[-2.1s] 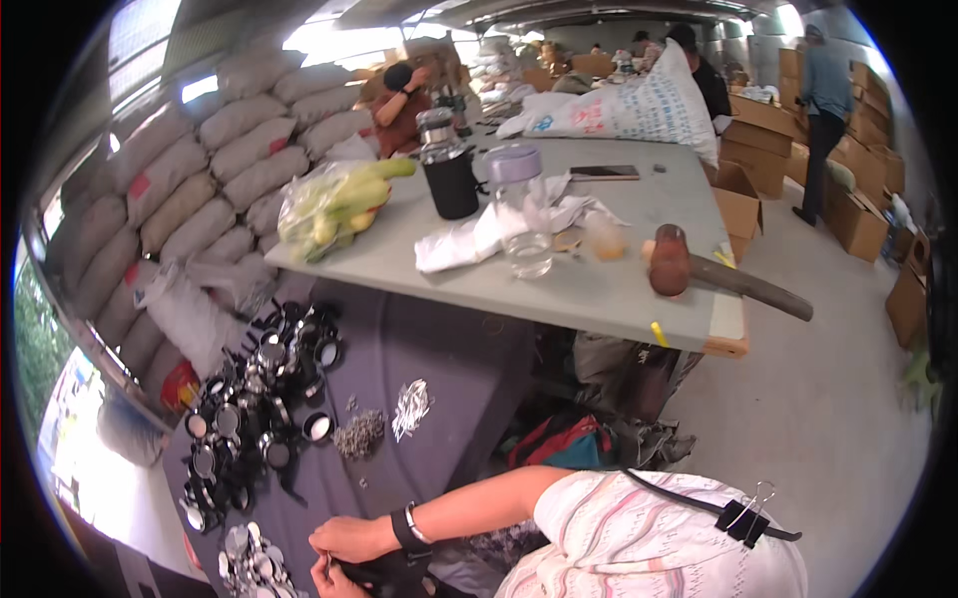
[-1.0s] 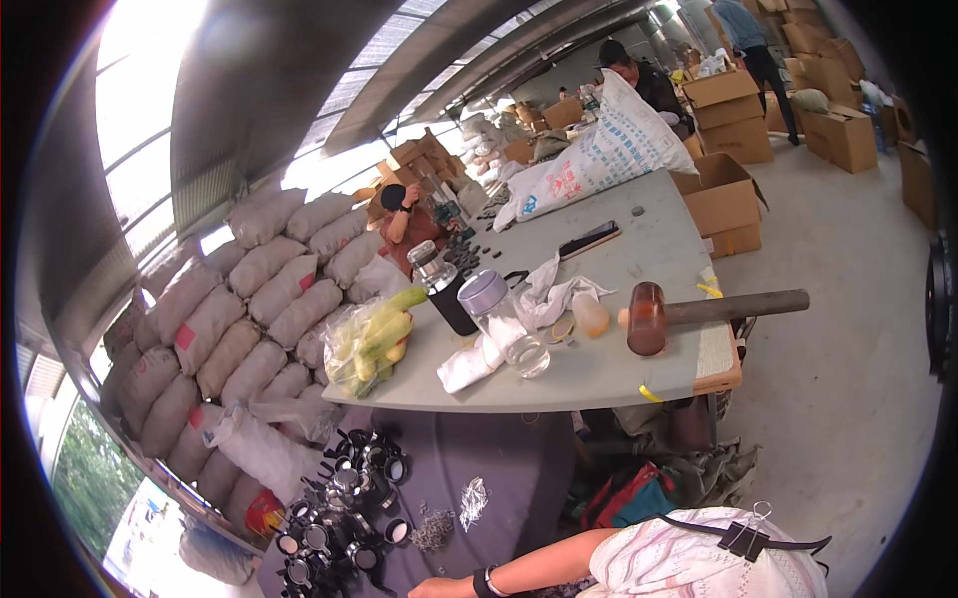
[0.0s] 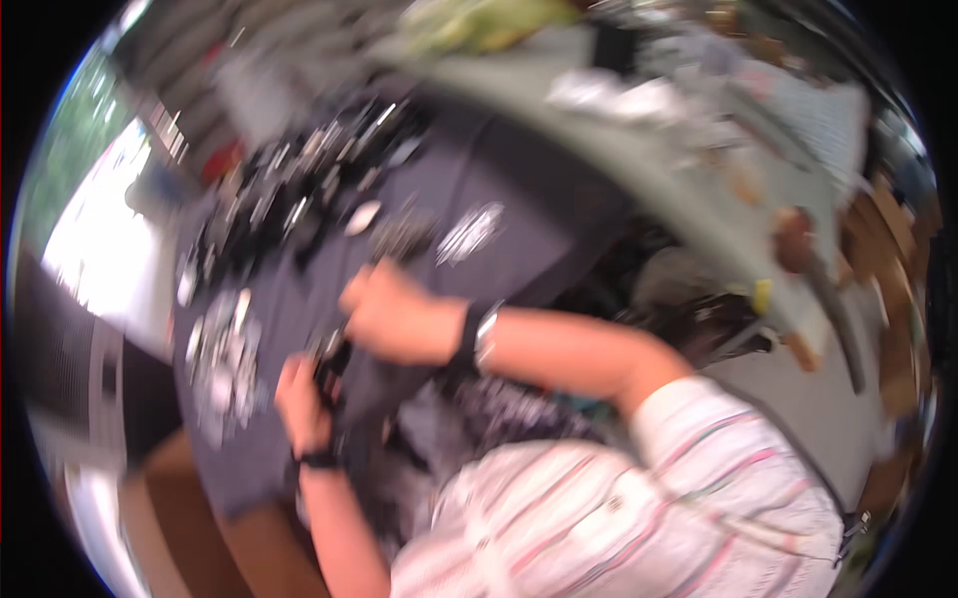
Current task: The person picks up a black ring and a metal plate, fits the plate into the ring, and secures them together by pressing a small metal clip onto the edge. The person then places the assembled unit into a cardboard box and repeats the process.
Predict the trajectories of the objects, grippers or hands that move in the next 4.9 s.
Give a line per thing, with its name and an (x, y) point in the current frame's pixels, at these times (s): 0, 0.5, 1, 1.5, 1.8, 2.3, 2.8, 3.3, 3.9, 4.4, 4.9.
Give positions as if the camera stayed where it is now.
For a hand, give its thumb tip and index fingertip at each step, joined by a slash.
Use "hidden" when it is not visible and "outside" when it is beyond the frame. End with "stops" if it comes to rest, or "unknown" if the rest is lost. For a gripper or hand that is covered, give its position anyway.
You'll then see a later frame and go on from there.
black ring with handle and steel band: (331, 356) (332, 345) (324, 363) (328, 339) (214, 214) hidden hidden hidden hidden hidden hidden
black ring with handle and steel band: hidden hidden hidden hidden hidden hidden hidden hidden outside (305, 370) (361, 314)
thin black hand tool: hidden hidden hidden (379, 322) (388, 341) (403, 320) (408, 318) (391, 337) (369, 331) hidden hidden
left hand: (310, 361)/(316, 361) (323, 352)/(324, 357) (335, 362)/(325, 361) (307, 353)/(308, 354) (210, 213)/(208, 225) outside outside outside outside (319, 406)/(312, 395) (213, 386)/(210, 397)
right hand: (370, 336)/(373, 333) (341, 347)/(334, 336) (334, 355)/(325, 344) (383, 324)/(389, 318) (396, 344)/(400, 335) (408, 321)/(403, 317) (411, 318)/(405, 311) (389, 339)/(388, 333) (361, 340)/(360, 344) (347, 403)/(352, 405) (395, 320)/(400, 325)

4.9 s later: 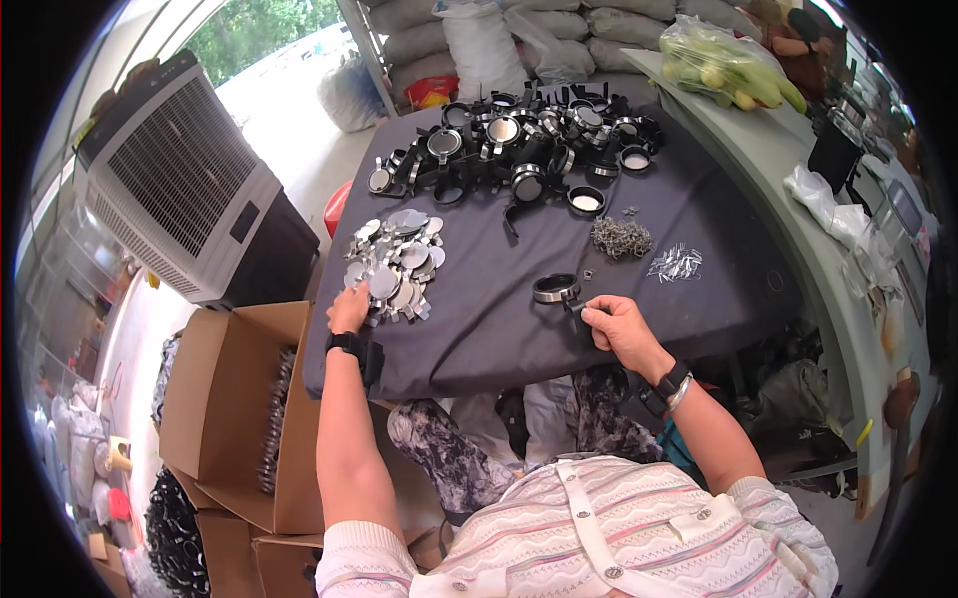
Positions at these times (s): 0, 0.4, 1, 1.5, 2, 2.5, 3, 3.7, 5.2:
black ring with handle and steel band: (557, 289) (533, 285) (514, 288) (502, 290) (502, 298) (512, 292) (504, 293) (508, 297) (514, 301)
round metal plate with tab: hidden hidden hidden hidden hidden (557, 309) (507, 281) (511, 284) (518, 295)
left hand: (362, 283)/(350, 290) (403, 291)/(387, 286) (519, 307)/(517, 289) (523, 301)/(522, 286) (501, 309)/(498, 289) (513, 315)/(499, 285) (521, 319)/(490, 280) (522, 318)/(502, 286) (497, 306)/(499, 298)
right hand: (586, 308)/(586, 315) (551, 320)/(556, 322) (445, 308)/(451, 305) (398, 326)/(401, 312) (516, 273)/(518, 264) (574, 339)/(573, 332) (524, 296)/(519, 288) (524, 300)/(521, 295) (571, 261)/(573, 262)

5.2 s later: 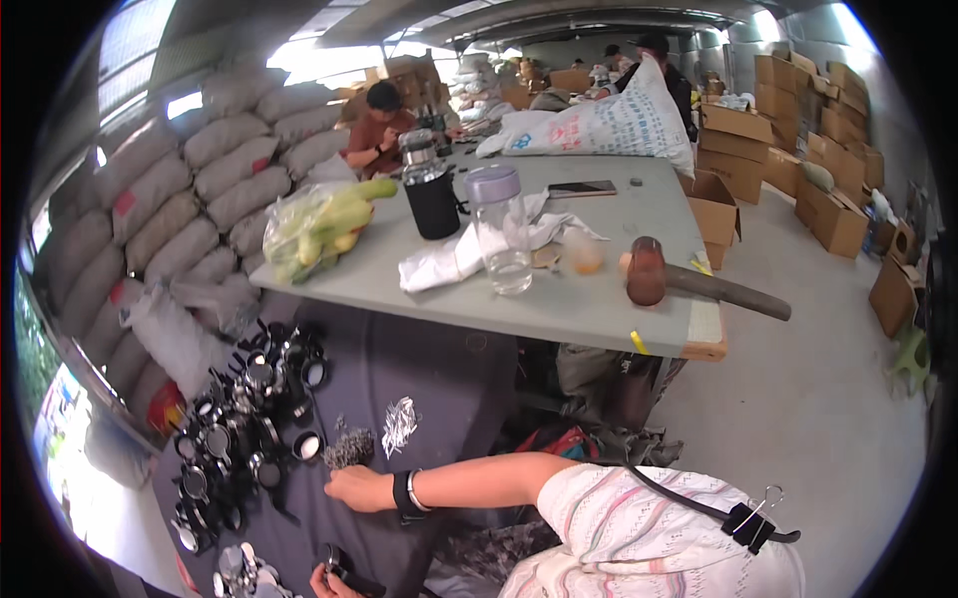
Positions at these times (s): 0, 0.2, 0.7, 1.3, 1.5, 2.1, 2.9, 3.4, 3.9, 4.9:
small wire spring clip: hidden hidden hidden hidden hidden hidden hidden (344, 477) (336, 523) (332, 564)
right hand: (343, 496)/(344, 495) (349, 499)/(349, 498) (365, 472)/(360, 473) (346, 486)/(347, 488) (350, 489)/(352, 487) (359, 483)/(359, 481) (349, 495)/(348, 493) (344, 474)/(346, 474) (337, 517)/(341, 517) (348, 541)/(346, 535)

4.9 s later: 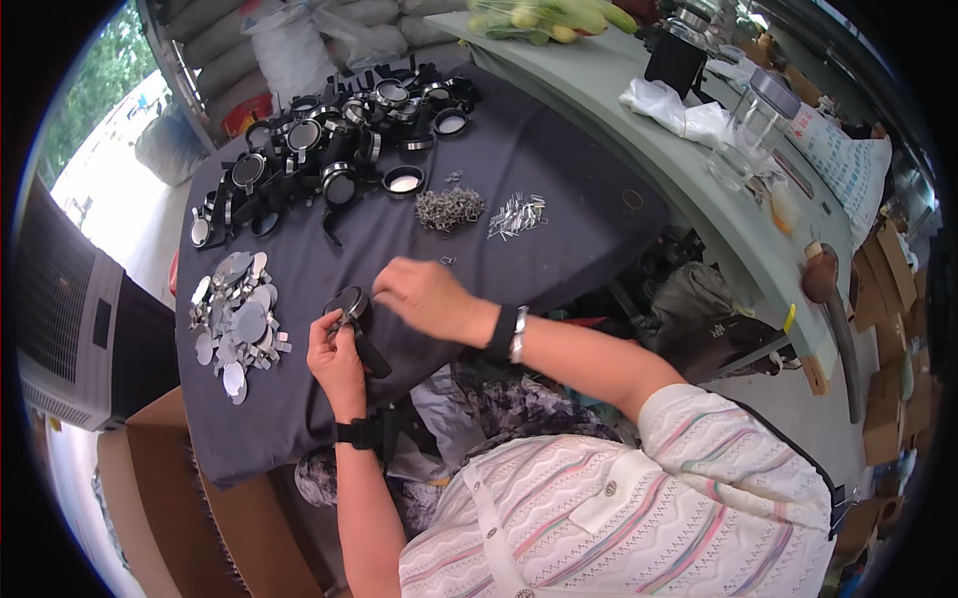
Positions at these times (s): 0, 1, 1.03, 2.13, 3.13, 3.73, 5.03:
black ring with handle and steel band: (350, 308) (352, 306) (351, 306) (337, 309) (347, 313) (354, 325) (276, 131)
left hand: (345, 324)/(344, 316) (347, 319)/(346, 311) (347, 319)/(346, 312) (334, 330)/(331, 320) (336, 328)/(337, 333) (336, 337)/(336, 342) (272, 128)/(283, 123)
right hand: (387, 298)/(390, 291) (475, 234)/(471, 227) (466, 237)/(461, 230) (344, 315)/(346, 314) (418, 302)/(422, 297) (349, 325)/(342, 315) (409, 325)/(417, 315)

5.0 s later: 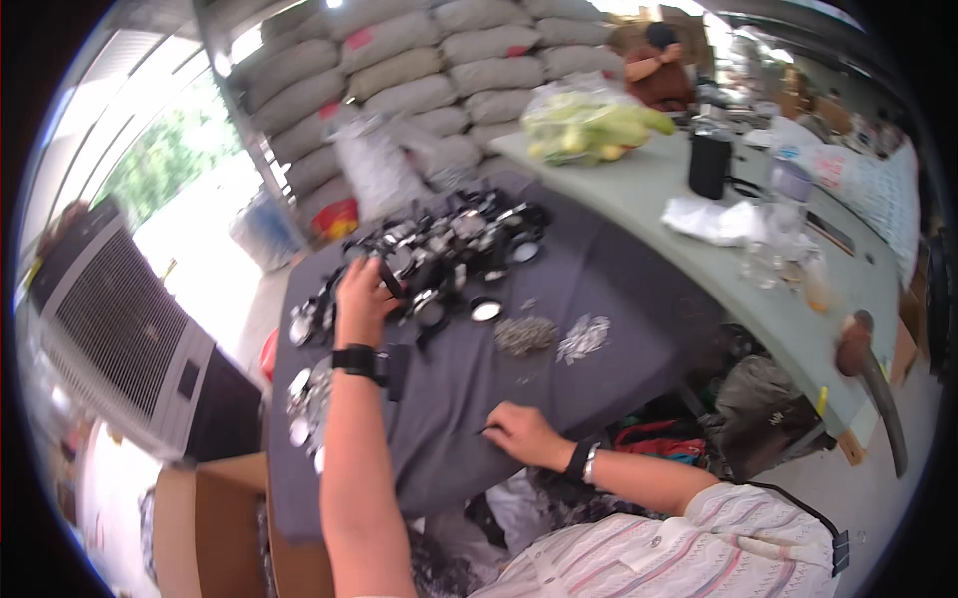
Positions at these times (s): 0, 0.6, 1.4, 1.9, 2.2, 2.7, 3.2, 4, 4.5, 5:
black ring with handle and steel band: hidden hidden hidden hidden hidden hidden hidden hidden (432, 430) (456, 418)
thin black hand tool: (488, 431) (480, 427) (478, 429) (464, 430) hidden hidden hidden hidden hidden hidden
left hand: (371, 264)/(380, 260) (334, 509)/(332, 501) (405, 479)/(399, 466) (401, 480)/(395, 468) (395, 475)/(387, 463) (395, 469)/(387, 458) (387, 476)/(378, 465) (419, 444)/(415, 430) (424, 443)/(419, 426) (472, 460)/(453, 430)
right hand: (488, 433)/(495, 426) (480, 436)/(482, 425) (474, 435)/(477, 425) (463, 437)/(467, 427) (457, 444)/(463, 435) (456, 443)/(459, 436) (459, 442)/(460, 436) (434, 473)/(440, 467) (437, 454)/(438, 454) (448, 393)/(462, 420)

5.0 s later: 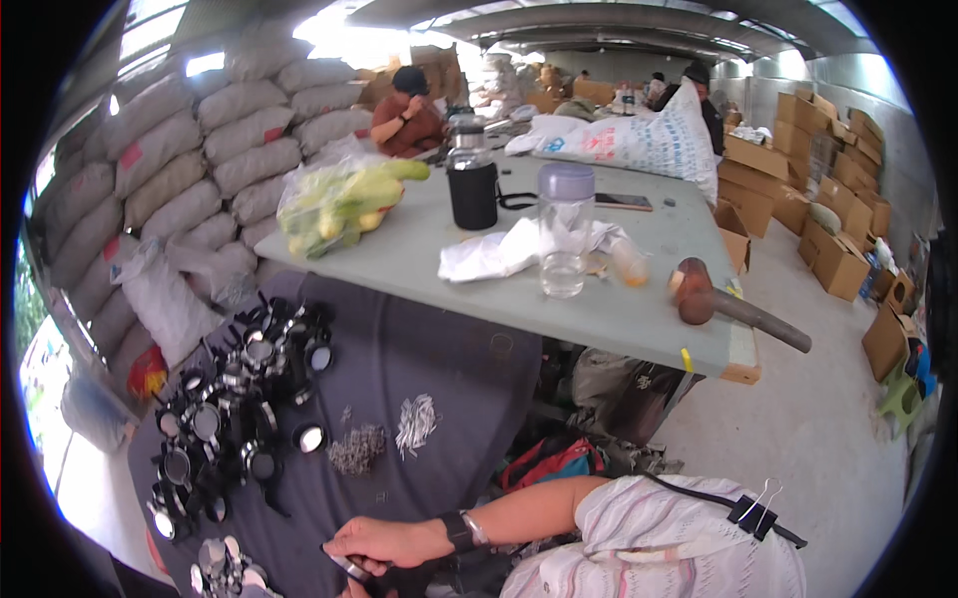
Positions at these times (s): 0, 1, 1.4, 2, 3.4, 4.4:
black ring with handle and steel band: (347, 562) (323, 570) (348, 593) hidden (323, 571) (327, 571)
round metal plate with tab: hidden hidden hidden hidden (349, 531) (316, 569)
left hand: (390, 588)/(353, 571) (348, 578)/(323, 567) (356, 594)/(341, 583) (342, 585)/(341, 584) (344, 579)/(316, 570) (353, 576)/(317, 565)
right hand: (323, 546)/(353, 563) (302, 551)/(299, 546) outside outside (381, 543)/(382, 539) (348, 566)/(335, 566)

